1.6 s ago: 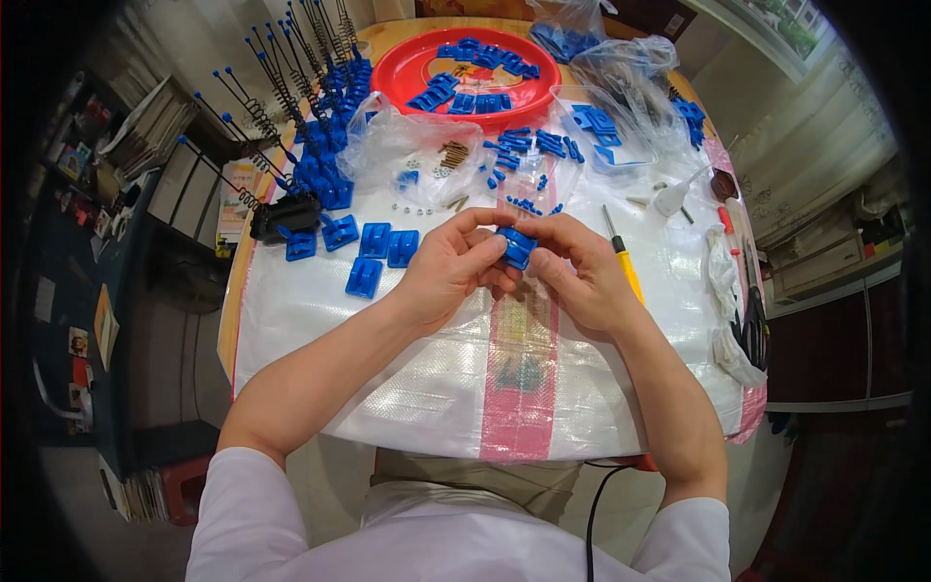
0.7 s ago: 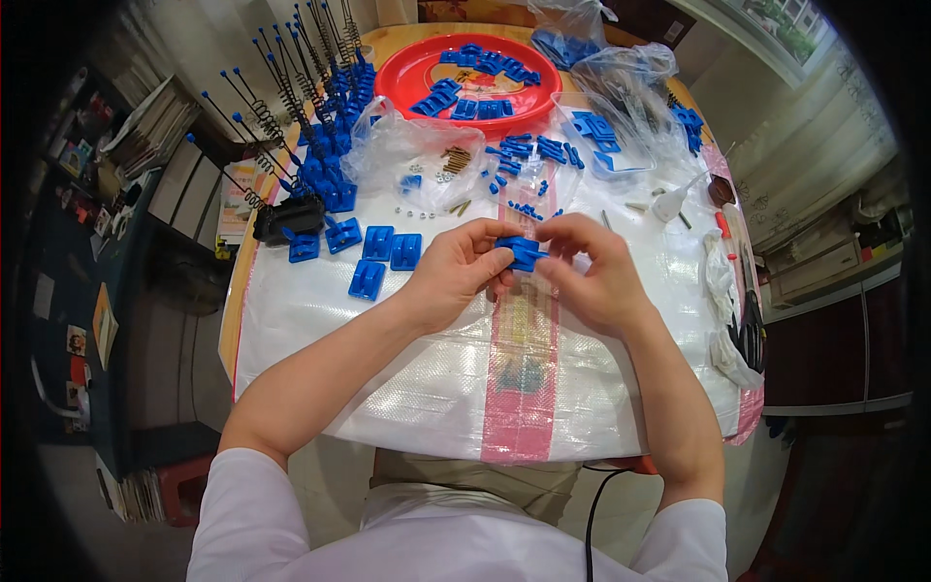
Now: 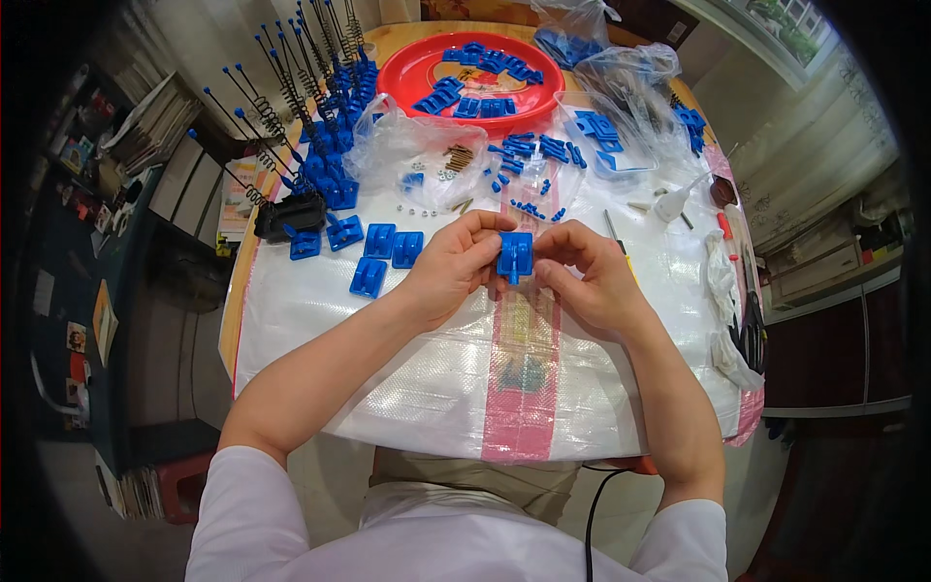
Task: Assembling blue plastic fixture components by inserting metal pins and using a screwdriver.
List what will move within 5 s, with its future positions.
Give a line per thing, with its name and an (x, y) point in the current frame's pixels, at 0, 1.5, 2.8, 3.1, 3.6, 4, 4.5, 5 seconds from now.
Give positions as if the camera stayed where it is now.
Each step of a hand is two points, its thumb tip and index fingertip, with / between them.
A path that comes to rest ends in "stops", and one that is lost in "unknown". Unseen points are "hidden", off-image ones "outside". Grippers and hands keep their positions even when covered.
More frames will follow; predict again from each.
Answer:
blue plastic fixture: (515, 256) (528, 251) (526, 252) (525, 251) (522, 248) (525, 243) (526, 232) (523, 228)
small silver nut: (433, 214) hidden (513, 210) (511, 221) hidden hidden hidden hidden
left hand: (500, 235)/(514, 226) (416, 198)/(418, 188) (512, 215)/(511, 208) (508, 224)/(510, 219) (508, 233)/(515, 228) (508, 235)/(520, 222) (514, 234)/(518, 219) (507, 229)/(512, 215)
right hand: (540, 269)/(534, 242) (551, 247)/(536, 234) (545, 253)/(534, 237) (544, 253)/(534, 234) (540, 254)/(533, 234) (543, 252)/(535, 230) (542, 244)/(544, 228) (538, 244)/(542, 240)

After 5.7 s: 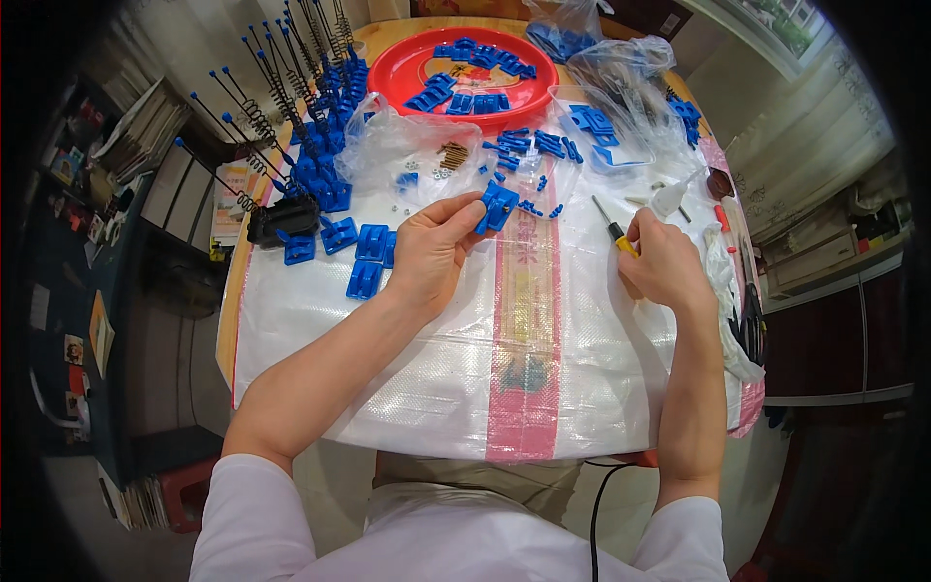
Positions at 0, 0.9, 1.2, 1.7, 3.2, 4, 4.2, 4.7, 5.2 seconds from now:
yellow-handled screwdriver: (618, 237) (567, 224) (568, 225) (565, 225) (572, 212) (570, 208) (571, 207) (570, 212) (568, 215)
right hand: (629, 248)/(643, 234) (591, 239)/(590, 223) (587, 239)/(588, 222) (584, 238)/(585, 217) (592, 232)/(601, 203) (601, 210)/(604, 224) (595, 209)/(603, 213) (591, 219)/(601, 212) (588, 228)/(597, 216)

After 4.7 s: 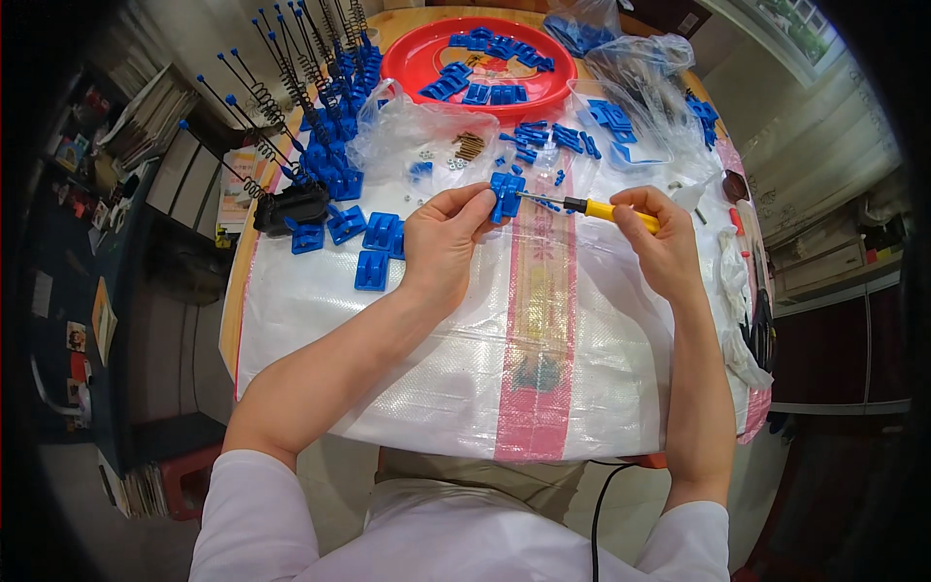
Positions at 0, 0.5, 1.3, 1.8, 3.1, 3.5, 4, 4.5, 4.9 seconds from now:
right hand: (609, 216)/(618, 210) (605, 226)/(614, 214) (603, 232)/(615, 225) (600, 239)/(615, 221) (617, 212)/(620, 210) (613, 219)/(612, 211) (616, 223)/(616, 216) (624, 216)/(622, 211) (631, 213)/(629, 211)

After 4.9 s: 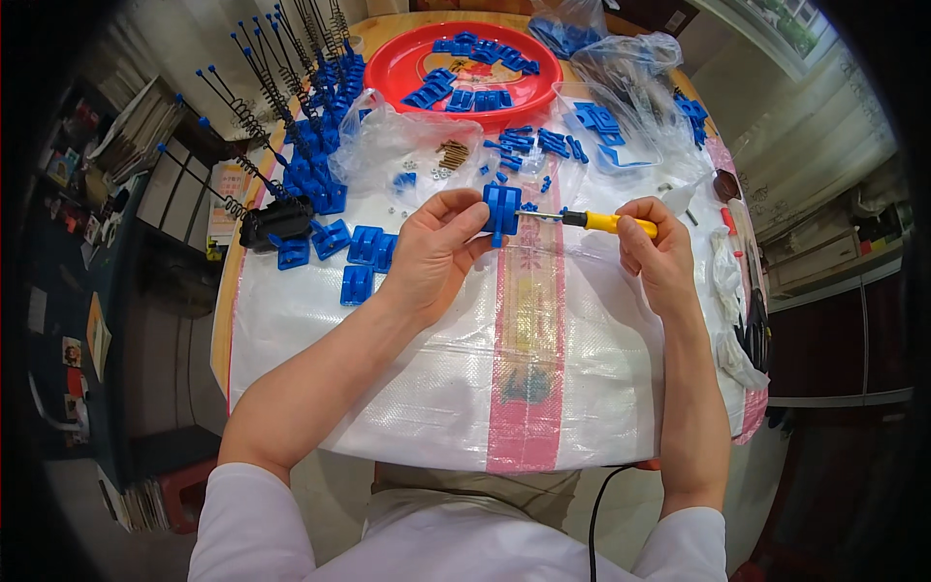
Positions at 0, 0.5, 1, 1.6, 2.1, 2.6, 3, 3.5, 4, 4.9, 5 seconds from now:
left hand: (473, 206)/(481, 194) (476, 205)/(497, 185) (470, 202)/(492, 185) stops
right hand: (618, 219)/(617, 217) (621, 220)/(621, 218) (610, 225)/(612, 219) (602, 234)/(606, 230) (603, 239)/(604, 235) (595, 240)/(599, 233) (595, 243)/(602, 235) (603, 232)/(600, 235) (601, 243)/(606, 230) (606, 234)/(601, 243) (610, 231)/(600, 242)

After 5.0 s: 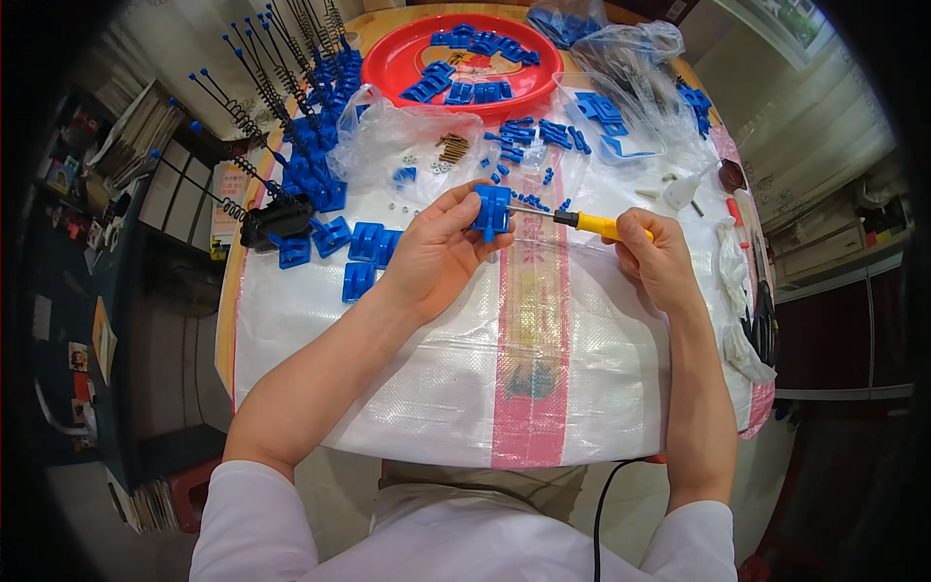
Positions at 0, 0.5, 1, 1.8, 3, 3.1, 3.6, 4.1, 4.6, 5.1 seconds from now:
blue plastic fixture: (492, 211) (490, 209) (491, 210) (492, 212) (485, 226) stops
yellow-handled screwdriver: (580, 221) (577, 218) (577, 218) (580, 217) (568, 235) (570, 235) (567, 238) (572, 248) stops
left hand: (470, 194)/(492, 183) (466, 193)/(491, 181) (469, 195)/(490, 184) (471, 195)/(489, 183) (470, 193)/(501, 202) (475, 193)/(502, 201) (474, 193)/(505, 205) (484, 199)/(505, 221) stops
right hand: (614, 222)/(604, 233) (603, 230)/(606, 228) (609, 221)/(609, 224) (604, 226)/(612, 213) (587, 246)/(592, 235) (587, 248)/(595, 234) (581, 260)/(591, 233) (580, 262)/(584, 246) (578, 261)/(582, 262) (574, 265)/(581, 250)

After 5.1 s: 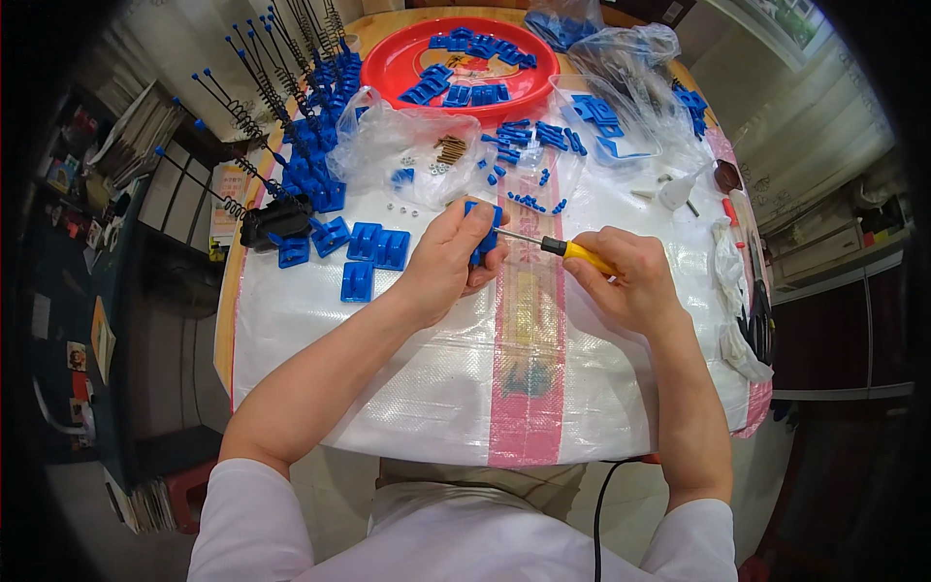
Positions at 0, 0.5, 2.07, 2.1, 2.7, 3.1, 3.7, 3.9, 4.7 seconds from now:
blue plastic fixture: (483, 230) (484, 234) (488, 232) (489, 232) (487, 236) (486, 235) (490, 234) (485, 227) (518, 251)
yellow-handled screwdriver: (566, 249) (568, 255) (570, 248) (570, 248) (568, 255) (570, 257) (579, 253) (597, 246) (603, 252)
left hand: (484, 199)/(502, 220) (490, 207)/(506, 224) (491, 204)/(507, 222) (490, 202)/(507, 222) (492, 211)/(504, 227) (495, 214)/(507, 228) (492, 209)/(511, 222) (477, 202)/(508, 201) (514, 235)/(540, 224)
right hand: (571, 264)/(578, 249) (571, 266)/(574, 263) (572, 261)/(579, 248) (572, 261)/(579, 247) (567, 270)/(572, 255) (570, 270)/(571, 259) (581, 266)/(588, 260) (605, 256)/(610, 247) (561, 274)/(568, 220)

